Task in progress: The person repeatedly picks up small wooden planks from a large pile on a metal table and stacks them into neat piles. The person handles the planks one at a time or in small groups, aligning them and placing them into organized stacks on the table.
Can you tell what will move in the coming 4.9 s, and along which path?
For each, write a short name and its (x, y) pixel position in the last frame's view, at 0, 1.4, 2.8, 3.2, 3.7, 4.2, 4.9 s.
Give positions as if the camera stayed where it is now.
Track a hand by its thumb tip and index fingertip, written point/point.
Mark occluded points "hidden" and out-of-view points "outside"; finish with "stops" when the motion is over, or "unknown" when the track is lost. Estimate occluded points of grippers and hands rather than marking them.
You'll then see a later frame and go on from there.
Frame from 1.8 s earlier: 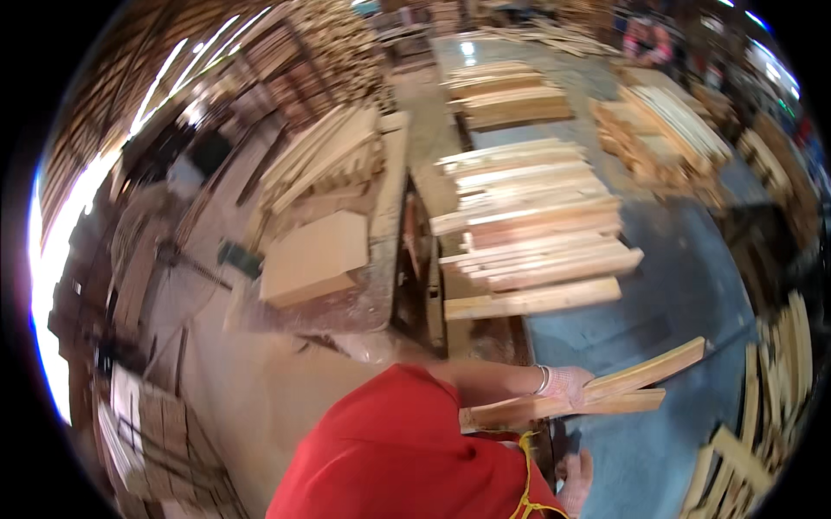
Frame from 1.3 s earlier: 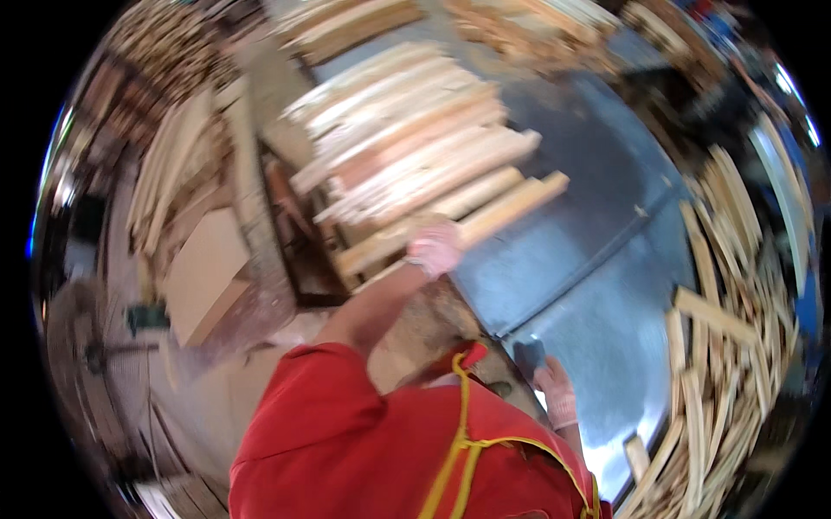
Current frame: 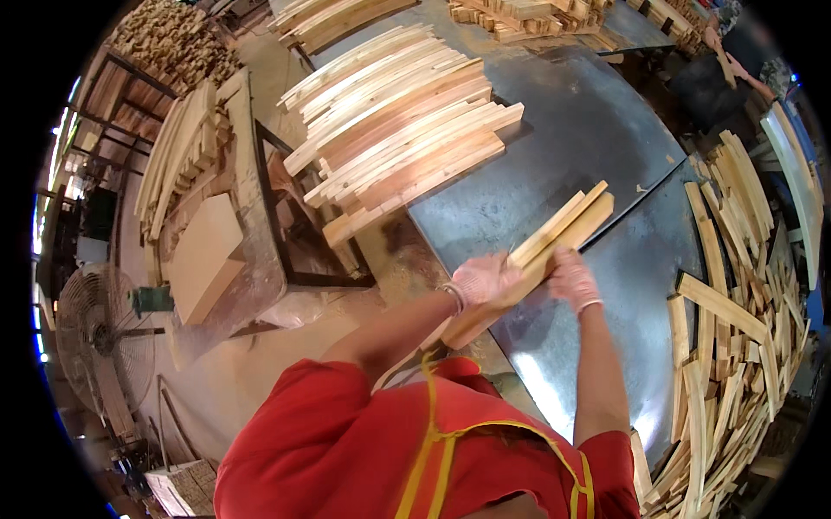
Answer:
pair of wooden planks: (532, 262) (485, 176) hidden hidden hidden hidden hidden
pale wooden plank: (722, 308) (727, 301) outside outside outside outside outside
left hand: (518, 271)/(506, 256) (517, 346)/(534, 321) (563, 495)/(575, 514) outside outside outside outside
right hand: (561, 250)/(560, 253) (694, 291)/(711, 300) outside outside outside outside outside

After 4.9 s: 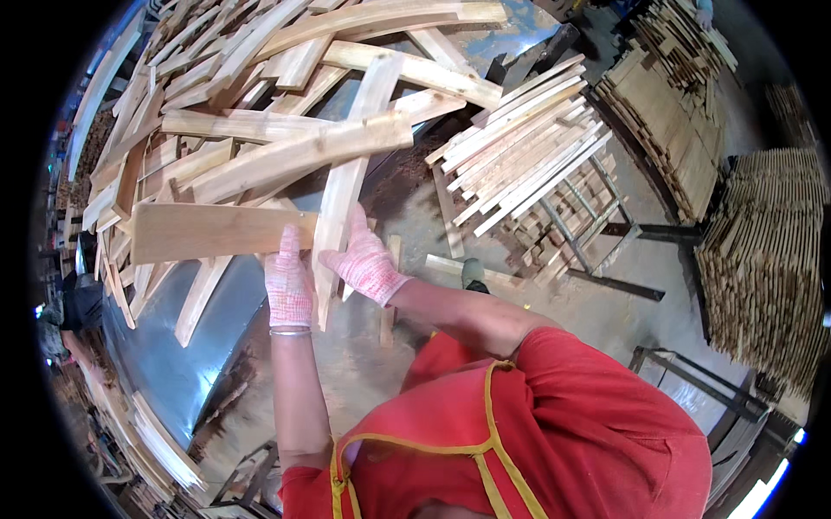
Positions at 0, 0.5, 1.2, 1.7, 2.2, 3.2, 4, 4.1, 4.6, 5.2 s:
long pale wooden plank: (348, 179) (247, 175) hidden hidden hidden hidden hidden hidden hidden hidden
wide tan wooden plank: (240, 231) (181, 226) (220, 168) (203, 188) (202, 264) (188, 349) (190, 381) (191, 380) (185, 374) (173, 395)
curved pale wooden plank: hidden hidden hidden (536, 212) (169, 29) hidden hidden hidden hidden hidden
yellowish plank with dark streak: hidden hidden hidden hidden hidden (158, 335) (160, 342) (169, 331) (163, 365) (159, 407)
small bundle of wooden planks: hidden hidden hidden hidden hidden hidden hidden hidden (152, 290) (154, 342)
left hand: (290, 228)/(283, 218) (229, 203)/(237, 196) (212, 155)/(219, 154) (201, 179)/(201, 176) (205, 265)/(207, 259) (175, 349)/(178, 349) (183, 384)/(188, 375) (186, 383)/(190, 376) (184, 371)/(174, 376) (154, 400)/(158, 388)
right hand: (323, 257)/(356, 201) (275, 249)/(283, 200) (478, 223)/(478, 226) (465, 279)/(465, 267) (207, 109)/(225, 70) (222, 293)/(227, 264) (171, 373)/(162, 348) (170, 326)/(163, 301) (154, 304)/(154, 282) (175, 368)/(169, 352)

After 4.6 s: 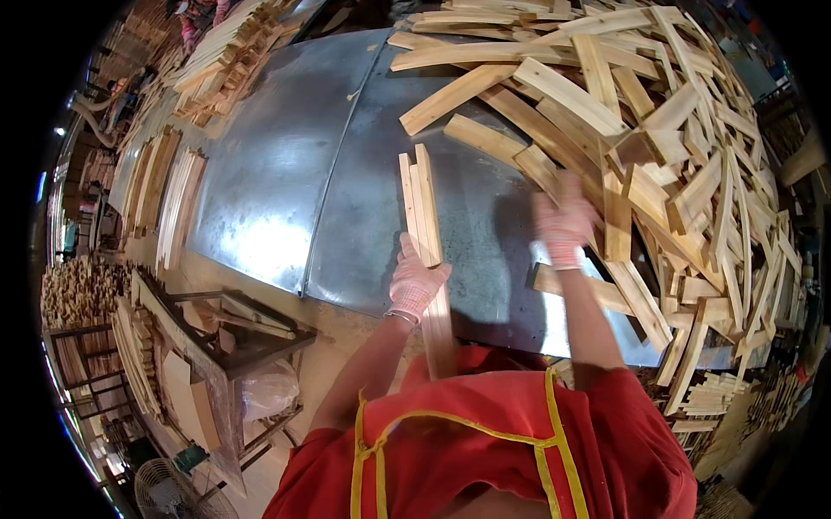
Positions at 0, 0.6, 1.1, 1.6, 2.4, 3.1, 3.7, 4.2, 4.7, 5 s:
wide tan wooden plank: (421, 259) (354, 244) (321, 237) (274, 312) hidden hidden hidden hidden hidden hidden
yellowish plank with dark streak: (428, 227) (329, 235) (323, 229) (280, 228) (281, 207) (167, 209) stops
small bundle of wooden planks: (556, 188) (447, 196) (334, 224) (321, 216) (290, 210) (307, 213) (247, 217) (247, 210) (244, 204) (257, 182)
left hand: (448, 270)/(398, 237) (316, 209)/(350, 213) (327, 242)/(330, 231) (283, 246)/(300, 240) (278, 241)/(284, 236) (173, 212)/(171, 212) (247, 233)/(241, 214) (246, 249)/(245, 222) (264, 227)/(252, 195) (421, 196)/(428, 159)
right hand: (539, 197)/(563, 186) (447, 256)/(453, 229) (317, 252)/(347, 233) (320, 235)/(336, 232) (282, 223)/(313, 199) (306, 221)/(327, 200) (266, 216)/(277, 204) (254, 221)/(266, 214) (454, 262)/(459, 256) (666, 257)/(647, 250)

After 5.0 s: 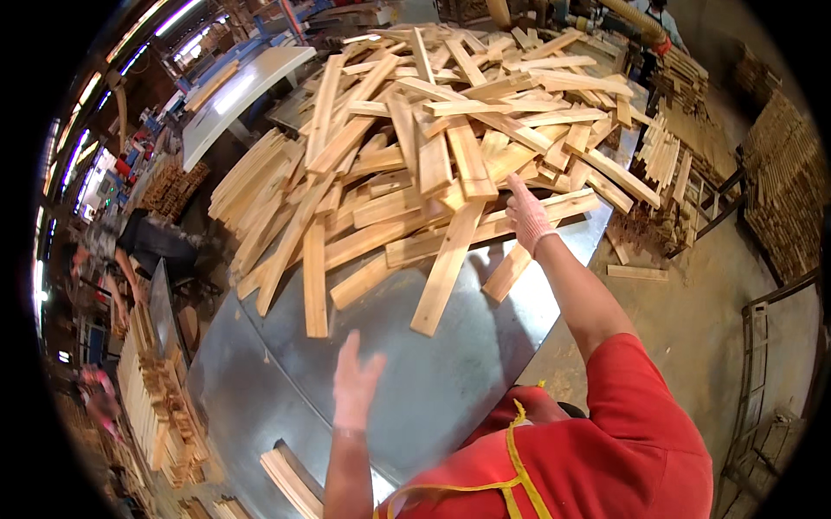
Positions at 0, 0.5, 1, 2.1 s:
bunch of long wooden planks: (441, 149) (455, 170) (386, 382) (340, 484)
curved yellowish wooden plank: (500, 166) (500, 166) (423, 336) (376, 397)
left hand: (379, 360)/(354, 339) (436, 188)/(430, 186) (415, 444)/(403, 425) (371, 495)/(332, 491)
right hand: (513, 179)/(504, 194) (474, 190)/(461, 197) (424, 428)/(430, 418) (451, 399)/(444, 380)

